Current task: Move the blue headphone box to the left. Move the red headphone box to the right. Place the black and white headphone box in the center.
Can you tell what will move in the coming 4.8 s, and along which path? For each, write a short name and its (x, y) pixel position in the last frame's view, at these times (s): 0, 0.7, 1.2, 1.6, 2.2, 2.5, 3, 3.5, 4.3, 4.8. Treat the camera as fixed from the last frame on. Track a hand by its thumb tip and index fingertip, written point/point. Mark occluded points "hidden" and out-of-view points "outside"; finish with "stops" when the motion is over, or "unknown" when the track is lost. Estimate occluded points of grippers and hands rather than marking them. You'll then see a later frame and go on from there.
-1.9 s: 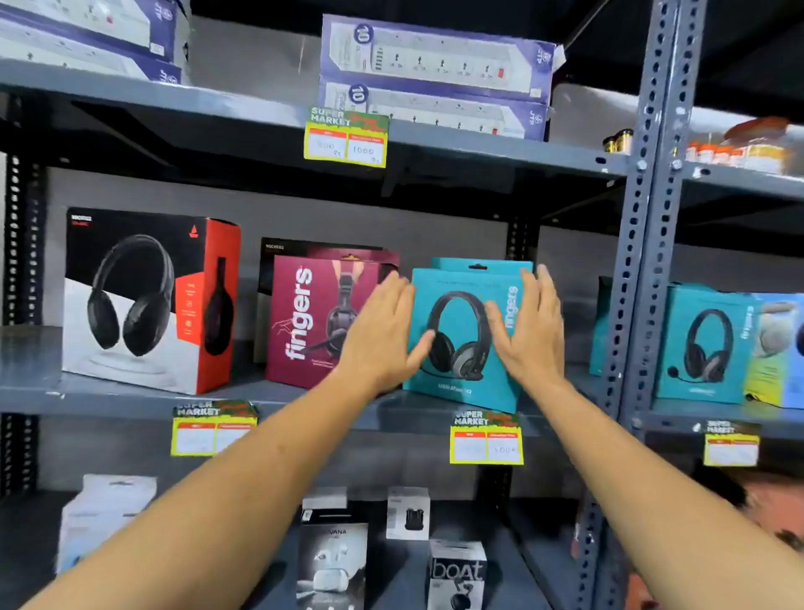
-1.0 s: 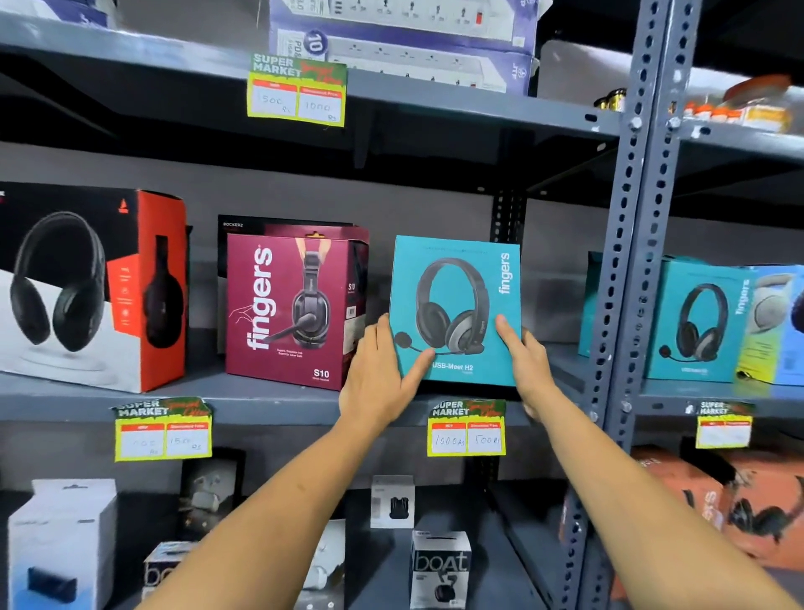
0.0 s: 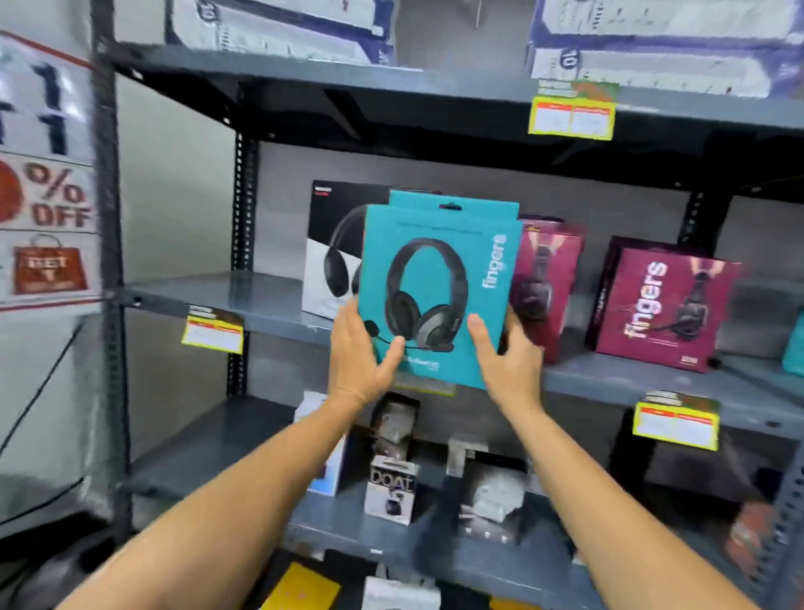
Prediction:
teal Fingers headset box: (437, 291) (232, 244) stops
maroon Fingers headset box: (545, 289) (545, 289) (545, 289) (545, 289) (512, 285) (512, 282) (603, 284) (680, 315) (687, 314) (687, 314)
black and white Rockerz headphone box: (337, 249) (337, 249) (337, 249) (337, 249) (337, 249) (337, 249) (337, 249) (337, 249) (337, 249) (366, 257)
left hand: (400, 334)/(368, 298) (196, 276)/(176, 252) (210, 288)/(199, 291) (438, 340)/(429, 317) (475, 298)/(452, 282) (475, 295)/(451, 280) (558, 318)/(540, 297) (633, 344)/(614, 328) (498, 336)/(485, 347) (338, 287)/(293, 272)
right hand: (469, 317)/(487, 301) (244, 263)/(266, 268) (288, 297)/(301, 320) (513, 326)/(531, 331) (555, 318)/(551, 334) (562, 319)/(557, 348) (668, 323)/(662, 318) (743, 362)/(734, 380) (559, 396)/(599, 419) (387, 299)/(428, 283)

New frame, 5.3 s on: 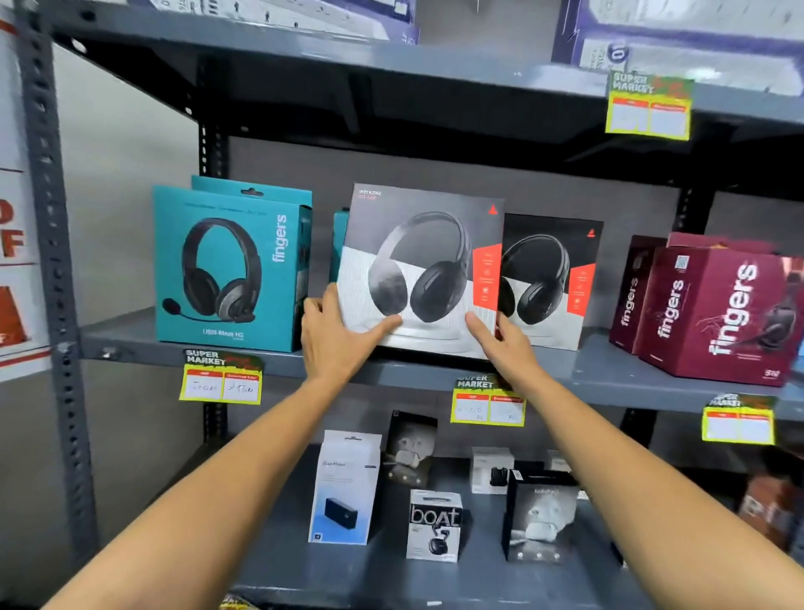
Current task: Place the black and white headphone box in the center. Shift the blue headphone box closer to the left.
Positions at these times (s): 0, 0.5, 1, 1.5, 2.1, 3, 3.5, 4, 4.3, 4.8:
teal Fingers headset box: (231, 265) (231, 265) (231, 265) (231, 265) (231, 265) (351, 277) (383, 280) (386, 280) (385, 279) (376, 281)
black and white Rockerz headphone box: (421, 270) (437, 273) (565, 280) (567, 287) (579, 292) stops
left hand: (400, 316)/(340, 288) (412, 331)/(362, 302) (525, 330)/(493, 308) (527, 332)/(494, 308) (354, 338)/(357, 330) (321, 311)/(271, 289) (368, 320)/(349, 296) (366, 320)/(342, 299) (366, 317)/(334, 289) (497, 348)/(467, 333)
right hand: (468, 311)/(468, 302) (484, 328)/(486, 309) (613, 329)/(612, 310) (614, 341)/(629, 328) (500, 359)/(539, 372) (349, 295)/(390, 295) (384, 293)/(399, 291) (392, 293)/(407, 291) (395, 284)/(421, 290) (592, 312)/(644, 308)

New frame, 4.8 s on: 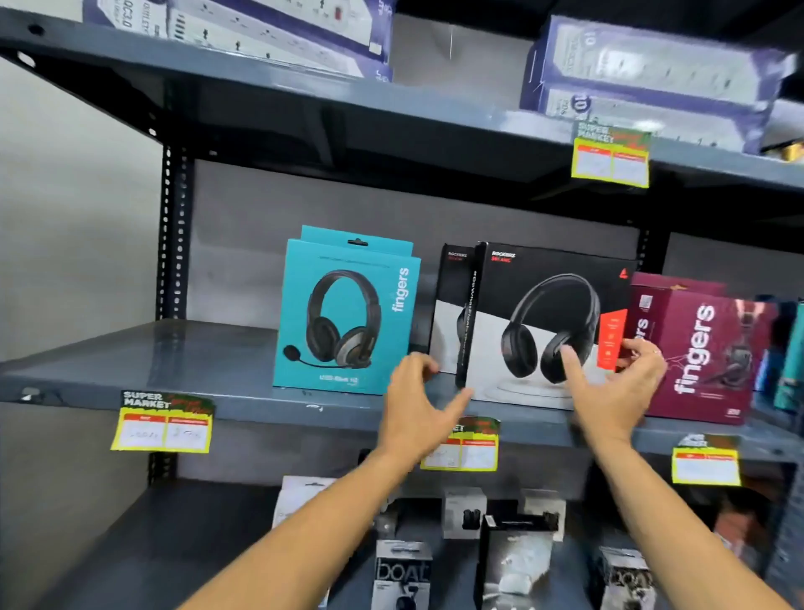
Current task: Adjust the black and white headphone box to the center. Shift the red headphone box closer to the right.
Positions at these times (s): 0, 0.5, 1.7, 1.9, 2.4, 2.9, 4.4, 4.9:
maroon Fingers headset box: (697, 352) (697, 352) (697, 352) (697, 352) (697, 352) (697, 352) (649, 347) (650, 346)
black and white Rockerz headphone box: (548, 327) (531, 323) (522, 324) stops
left hand: (471, 389)/(440, 373) (509, 372)/(442, 345) (487, 383)/(451, 351) (490, 386)/(452, 355) (481, 383)/(452, 358) (483, 357)/(449, 346) (703, 398)/(627, 367) (698, 401)/(622, 371)
right hand: (565, 351)/(614, 348) (559, 356)/(558, 347) (561, 384)/(544, 363) (564, 387)/(545, 362) (549, 385)/(545, 362) (606, 374)/(618, 373) (719, 389)/(691, 370) (729, 390)/(693, 367)

